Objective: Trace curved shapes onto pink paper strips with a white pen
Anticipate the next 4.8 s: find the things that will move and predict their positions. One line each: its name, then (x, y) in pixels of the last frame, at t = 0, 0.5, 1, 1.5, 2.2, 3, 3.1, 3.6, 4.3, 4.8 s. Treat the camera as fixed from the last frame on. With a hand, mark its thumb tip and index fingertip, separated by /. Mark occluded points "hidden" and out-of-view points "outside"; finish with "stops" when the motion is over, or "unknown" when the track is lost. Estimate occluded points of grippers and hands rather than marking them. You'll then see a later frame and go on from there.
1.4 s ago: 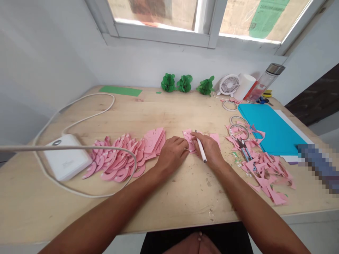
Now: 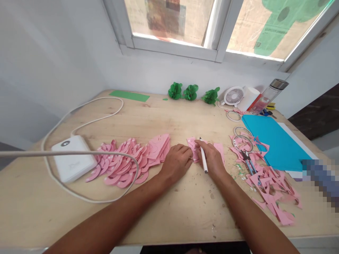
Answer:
left hand: (190, 158)/(191, 161) (190, 158)/(191, 162) (190, 159)/(191, 162) (190, 159)/(192, 162) (190, 158)/(192, 162) (181, 152)/(188, 150) (182, 152)/(188, 151) (183, 155)/(191, 154) (185, 154)/(188, 155) (185, 157)/(188, 157)

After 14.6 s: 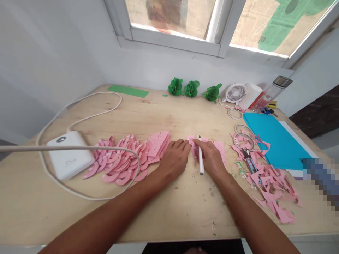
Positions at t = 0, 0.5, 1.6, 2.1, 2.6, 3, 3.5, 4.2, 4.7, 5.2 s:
white pen: (201, 156) (202, 156) (202, 155) (209, 153) (205, 156) (205, 156) (217, 145) (205, 141) stops
left hand: (186, 152)/(191, 149) (188, 153)/(190, 151) (192, 156)/(191, 150) stops
right hand: (199, 153)/(191, 141) (199, 152)/(192, 141) (199, 151)/(192, 141) (198, 146)/(193, 141) (196, 148)/(190, 143) (196, 149)/(189, 142) (203, 140)/(199, 139) (193, 140)/(193, 142) stops

